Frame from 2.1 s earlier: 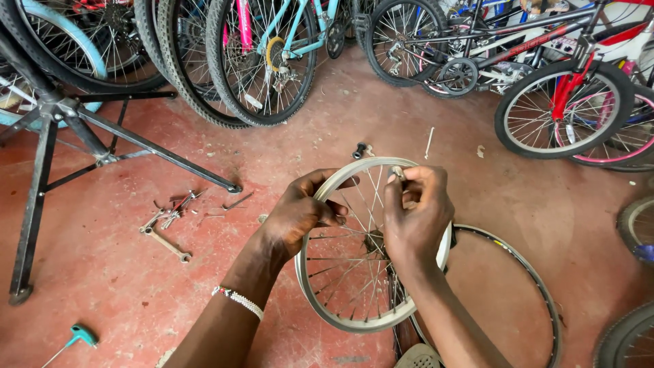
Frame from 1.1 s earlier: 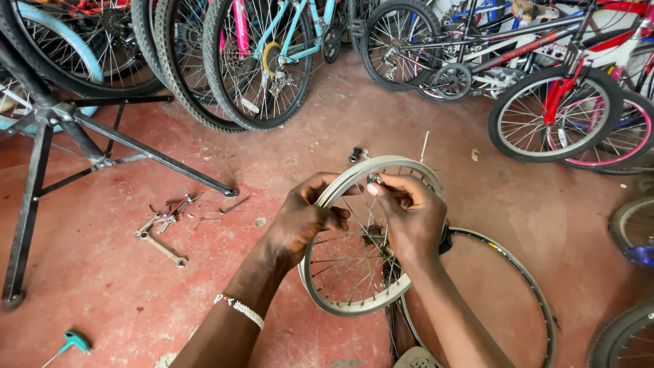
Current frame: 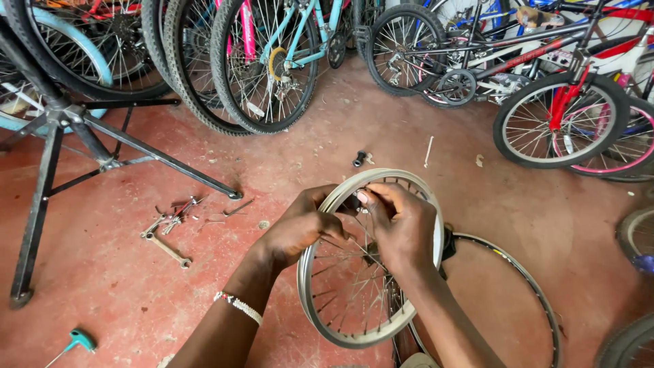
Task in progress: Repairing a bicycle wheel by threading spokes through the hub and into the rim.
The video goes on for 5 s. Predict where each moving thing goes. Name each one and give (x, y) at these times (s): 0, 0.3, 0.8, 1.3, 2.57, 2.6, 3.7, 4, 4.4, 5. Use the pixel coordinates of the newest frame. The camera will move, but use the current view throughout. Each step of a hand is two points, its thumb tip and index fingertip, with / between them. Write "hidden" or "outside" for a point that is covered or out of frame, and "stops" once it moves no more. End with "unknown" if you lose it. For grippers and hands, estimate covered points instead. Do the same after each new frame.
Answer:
small silver spoked bicycle wheel: (371, 258) (370, 241) (378, 236) (380, 251) (378, 260) (379, 258) (375, 244) (382, 249) (381, 246) (376, 252)
left hand: (344, 235)/(356, 202) (349, 213)/(349, 197) (347, 205)/(344, 187) (349, 217)/(342, 194) (359, 213)/(355, 171) (363, 213)/(358, 165) (326, 225)/(334, 194) (338, 226)/(344, 199) (345, 225)/(346, 199) (347, 211)/(341, 179)
right hand: (363, 196)/(367, 189) (380, 181)/(394, 186) (370, 190)/(372, 185) (363, 195)/(372, 193) (364, 195)/(371, 197) (364, 194)/(371, 197) (346, 212)/(357, 191) (357, 201)/(361, 196) (349, 212)/(363, 196) (352, 207)/(356, 194)

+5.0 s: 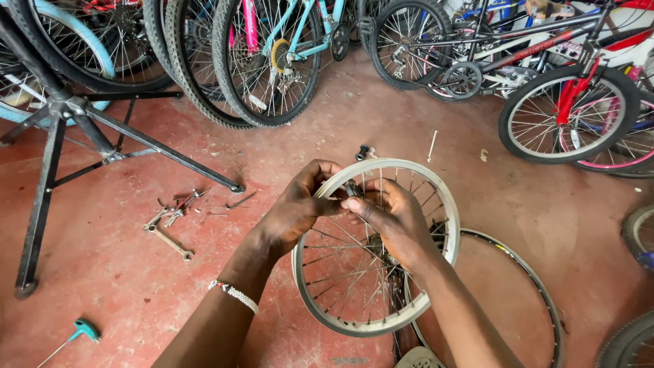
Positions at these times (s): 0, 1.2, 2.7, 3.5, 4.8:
small silver spoked bicycle wheel: (376, 247) (376, 264) (375, 251) stops
round black and silver spoke wrench: (354, 191) (361, 204) (351, 194) (361, 197) (362, 199)
left hand: (347, 206)/(341, 174) (360, 212)/(354, 173) (340, 215)/(346, 174) (348, 220)/(348, 174) (345, 227)/(346, 184)
right hand: (352, 203)/(357, 189) (364, 193)/(367, 201) (352, 199)/(360, 189) (372, 179)/(369, 192) (364, 186)/(384, 186)

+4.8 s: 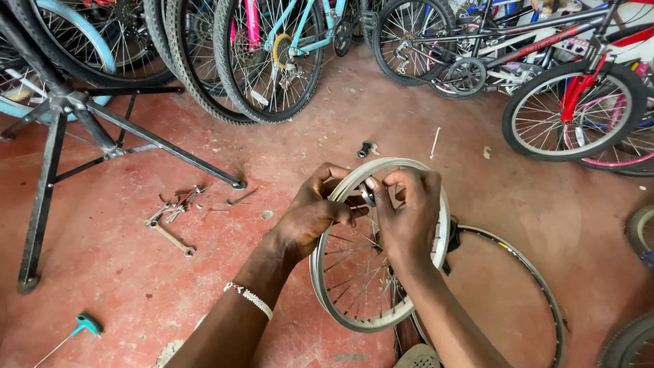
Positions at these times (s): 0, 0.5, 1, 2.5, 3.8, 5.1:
left hand: (351, 222)/(352, 179) (349, 216)/(350, 174) (351, 220)/(353, 176) (356, 216)/(355, 172) (360, 223)/(361, 178) (364, 224)/(362, 180)
right hand: (370, 181)/(391, 181) (370, 191)/(362, 176) (360, 186)/(371, 177) (379, 184)/(387, 186) (378, 189)/(383, 183) (383, 192)/(388, 184)

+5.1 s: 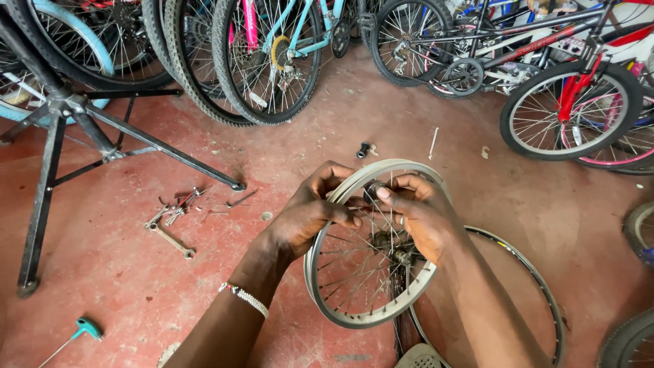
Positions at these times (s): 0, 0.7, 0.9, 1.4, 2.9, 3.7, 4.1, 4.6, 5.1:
small silver spoked bicycle wheel: (379, 243) (376, 235) (376, 234) (376, 236) (381, 237) (375, 226) (384, 237) (376, 238) (372, 241)
round black and silver spoke wrench: (374, 191) (375, 190) (374, 189) (375, 191) (369, 190) (359, 188) (362, 192) (346, 188) (343, 191)
left hand: (358, 223)/(355, 180) (361, 221)/(358, 176) (361, 222)/(357, 175) (362, 221)/(357, 178) (358, 199)/(353, 180) (353, 193)/(348, 190) (357, 189)/(355, 177) (341, 179)/(348, 172) (346, 180)/(346, 180)
right hand: (376, 192)/(381, 184) (382, 190)/(388, 181) (382, 189)/(387, 179) (384, 190)/(392, 177) (375, 191)/(386, 182) (364, 191)/(354, 195) (359, 191)/(356, 215) (349, 199)/(345, 205) (341, 199)/(342, 203)

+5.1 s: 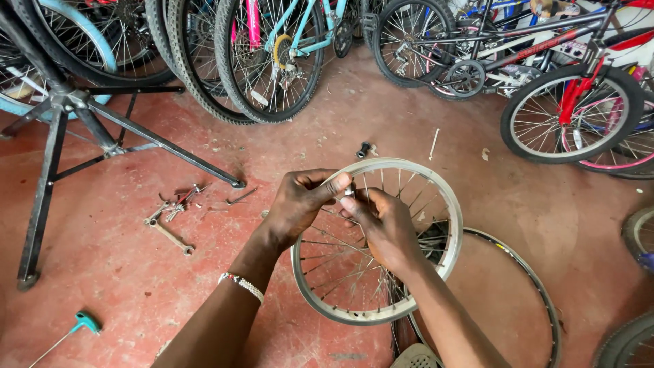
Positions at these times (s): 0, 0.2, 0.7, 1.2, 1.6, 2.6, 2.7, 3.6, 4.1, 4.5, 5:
small silver spoked bicycle wheel: (377, 241) (382, 245) (382, 248) (387, 254) (386, 241) (386, 251) (386, 251) (379, 244) (388, 255) (380, 243) (384, 252)
round black and silver spoke wrench: (348, 191) (361, 193) (356, 199) (378, 195) (374, 186) (376, 190) (376, 191) (369, 191) (381, 194) (368, 187) (373, 190)
left hand: (351, 180)/(351, 180) (356, 184)/(348, 188) (357, 181)/(342, 191) (366, 199)/(364, 186) (358, 186)/(362, 172) (357, 185)/(357, 175) (358, 186)/(357, 177) (356, 189)/(355, 177) (358, 193)/(358, 181) (354, 189)/(354, 177) (351, 184)/(352, 176)
right hand: (346, 199)/(347, 203) (359, 193)/(353, 203) (363, 195)/(357, 201) (387, 184)/(389, 193) (390, 179)/(381, 190) (383, 184)/(378, 190) (382, 183)/(380, 191) (373, 187)/(372, 191) (389, 189)/(383, 193) (370, 183)/(373, 184) (383, 189)/(377, 189)

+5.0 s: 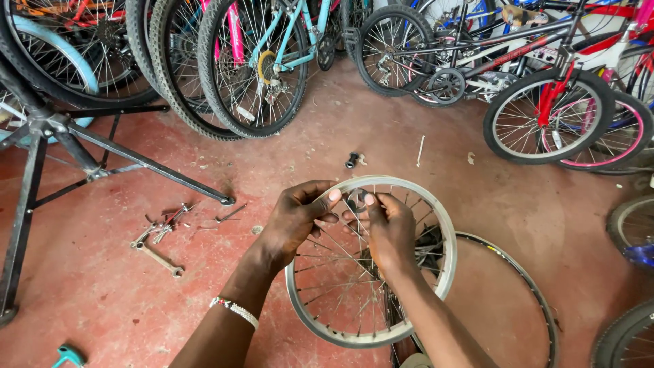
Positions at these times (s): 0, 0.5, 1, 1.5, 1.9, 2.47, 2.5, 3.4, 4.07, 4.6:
small silver spoked bicycle wheel: (371, 262) (367, 255) (370, 257) (372, 260) (365, 255) (373, 255) (372, 255) (368, 255) (363, 247) (358, 253)
right hand: (367, 199)/(361, 199) (378, 195)/(365, 203) (362, 196)/(361, 198) (368, 183)/(363, 196) (349, 198)/(349, 194) (374, 192)/(363, 195) (376, 193)/(361, 197) (369, 195)/(371, 188) (350, 197)/(363, 186) (337, 202)/(359, 193)

